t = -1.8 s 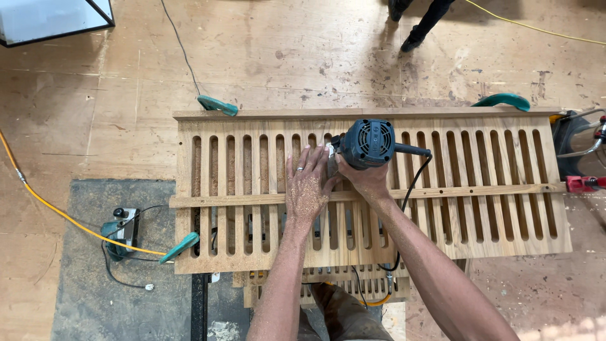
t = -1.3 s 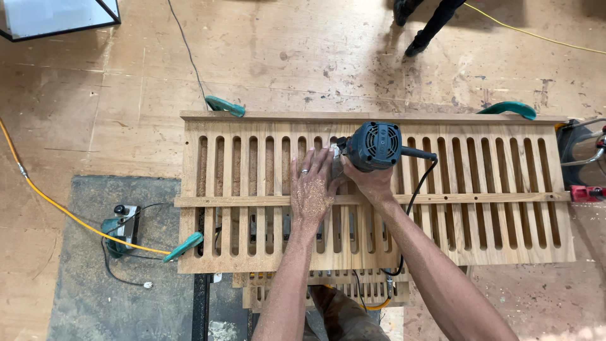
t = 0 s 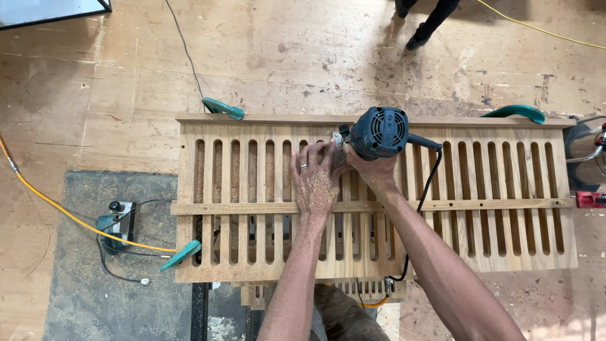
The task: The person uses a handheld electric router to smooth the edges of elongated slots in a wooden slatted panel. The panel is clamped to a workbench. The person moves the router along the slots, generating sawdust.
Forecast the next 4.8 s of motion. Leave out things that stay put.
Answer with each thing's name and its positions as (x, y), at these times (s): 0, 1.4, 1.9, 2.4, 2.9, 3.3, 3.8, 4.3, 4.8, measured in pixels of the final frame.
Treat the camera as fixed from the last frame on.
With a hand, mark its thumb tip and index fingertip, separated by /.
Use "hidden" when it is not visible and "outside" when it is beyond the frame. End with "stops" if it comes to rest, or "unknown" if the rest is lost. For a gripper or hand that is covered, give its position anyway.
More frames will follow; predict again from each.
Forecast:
blue handheld electric router: (374, 136) (376, 130) (372, 132) (371, 146) (371, 150) (369, 135) (369, 137) (371, 151) (372, 160)
left hand: (344, 169)/(334, 142) (349, 166)/(335, 141) (347, 165)/(336, 145) (343, 176)/(334, 156) (338, 184)/(334, 165) (359, 216)/(364, 201) (358, 207)/(357, 199) (359, 223)/(338, 179) (348, 218)/(338, 180)
right hand: (334, 146)/(380, 120) (343, 146)/(370, 121) (343, 150)/(364, 127) (343, 163)/(363, 142) (338, 166)/(363, 143) (340, 157)/(366, 132) (342, 157)/(366, 134) (344, 168)/(366, 144) (340, 173)/(362, 152)

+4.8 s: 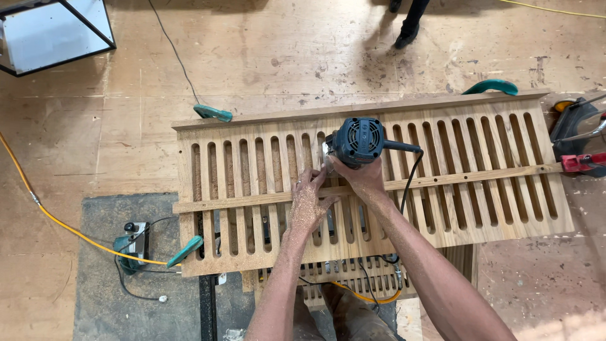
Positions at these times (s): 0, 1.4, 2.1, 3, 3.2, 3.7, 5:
blue handheld electric router: (355, 144) (359, 154) (356, 154) (354, 137) (354, 129) (354, 118) (356, 115)
left hand: (340, 201)/(327, 168) (337, 200)/(323, 168) (339, 196)/(317, 153) stops
right hand: (325, 158)/(345, 137) (332, 168)/(354, 144) (328, 168)/(353, 147) (324, 150)/(354, 126) (325, 142)/(357, 118) (322, 133)/(353, 110) (327, 132)/(352, 107)

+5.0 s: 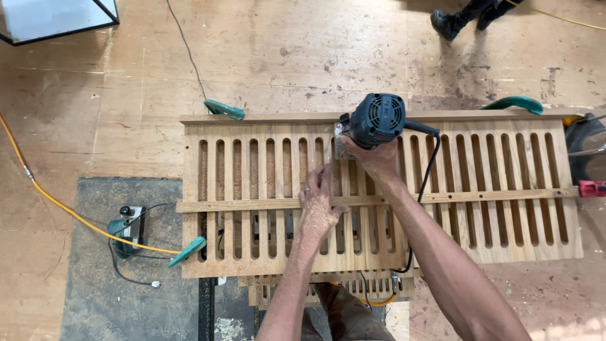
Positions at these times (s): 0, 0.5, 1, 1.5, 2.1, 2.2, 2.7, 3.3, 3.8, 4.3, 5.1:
blue handheld electric router: (373, 123) (370, 139) (372, 154) (372, 162) (370, 157) (369, 153) (365, 132) (367, 121) (366, 121) (366, 145) (368, 139)
left hand: (351, 212)/(330, 164) (351, 214)/(336, 163) (349, 209)/(339, 181) (348, 205)/(340, 188) (348, 204)/(335, 164) (355, 195)/(335, 169) (339, 171)/(329, 132) (347, 159)/(337, 126) (345, 158)/(337, 123) (343, 180)/(336, 142) (342, 183)/(337, 140)
right hand: (342, 139)/(369, 114) (336, 155)/(367, 130) (340, 172)/(369, 142) (342, 177)/(371, 148) (340, 170)/(366, 147) (337, 165)/(364, 146) (328, 145)/(352, 128) (339, 134)/(355, 110) (341, 129)/(359, 119) (336, 153)/(357, 142) (342, 146)/(368, 129)

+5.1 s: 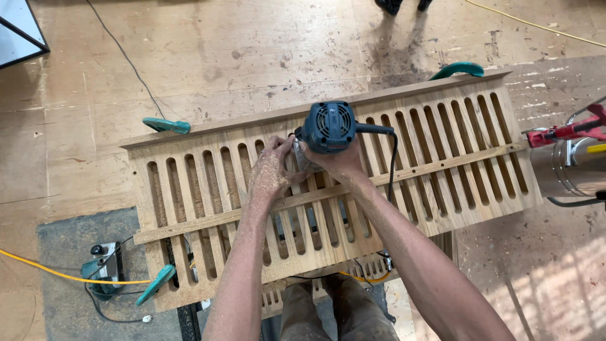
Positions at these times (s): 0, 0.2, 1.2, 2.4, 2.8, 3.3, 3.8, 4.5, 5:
blue handheld electric router: (326, 131) (325, 118) (346, 83) (341, 110) (344, 120) (348, 138) (349, 143) (347, 139) (346, 133)
left hand: (309, 180)/(296, 138) (307, 178)/(296, 139) (292, 150)/(293, 138) (324, 181)/(311, 146) (324, 183)/(312, 144) (317, 187)/(310, 143) (320, 184)/(310, 142) (319, 180)/(306, 140) (320, 172)/(306, 143)
right hand: (301, 143)/(325, 121) (297, 136)/(321, 110) (318, 88)/(334, 77) (316, 123)/(329, 105) (317, 132)/(341, 105) (316, 151)/(349, 123) (308, 159)/(326, 129) (318, 151)/(320, 146) (311, 145)/(321, 131)

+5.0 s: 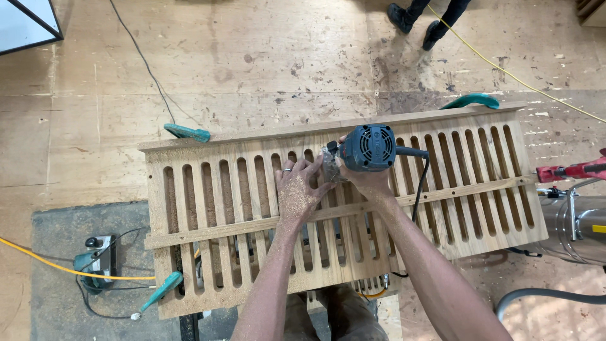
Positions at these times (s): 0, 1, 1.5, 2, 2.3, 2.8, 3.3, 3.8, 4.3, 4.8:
blue handheld electric router: (363, 151) (362, 136) (360, 135) (359, 134) (358, 134) (362, 144) (365, 158) stops
left hand: (334, 187)/(322, 157) (332, 176)/(322, 151) (331, 173)/(320, 148) (334, 172)/(324, 149) (329, 170)/(324, 153) (331, 175)/(328, 161) (335, 189)/(333, 174) (338, 197)/(340, 192) (338, 221)/(344, 206) (338, 210)/(328, 207)
right hand: (327, 160)/(339, 147) (328, 143)/(339, 130) (320, 148)/(336, 131) (332, 147)/(344, 133) (335, 141)/(343, 135) (337, 155)/(350, 144) (338, 169)/(351, 160) (345, 168)/(353, 153) (343, 166)/(354, 146) (338, 169)/(352, 147)

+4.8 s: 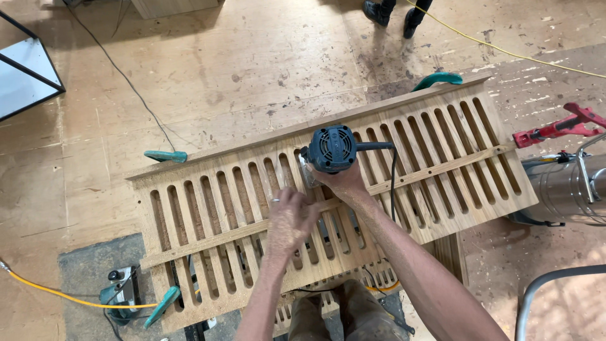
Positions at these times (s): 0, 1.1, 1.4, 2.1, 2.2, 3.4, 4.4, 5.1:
blue handheld electric router: (329, 152) (336, 164) (337, 167) (338, 167) (337, 168) (332, 147) (330, 140) (333, 148)
left hand: (317, 206)/(310, 205) (326, 213)/(310, 180) (326, 213)/(312, 184) (327, 215)/(304, 182) (326, 214)/(301, 175) (333, 213)/(299, 170) (333, 210)/(296, 165) (267, 172)/(269, 150)
right hand: (309, 167)/(320, 145) (315, 182)/(325, 165) (314, 183)/(324, 169) (306, 182)/(326, 165) (306, 183)/(327, 164) (300, 158)/(320, 144) (301, 157)/(322, 131) (297, 166)/(322, 143)

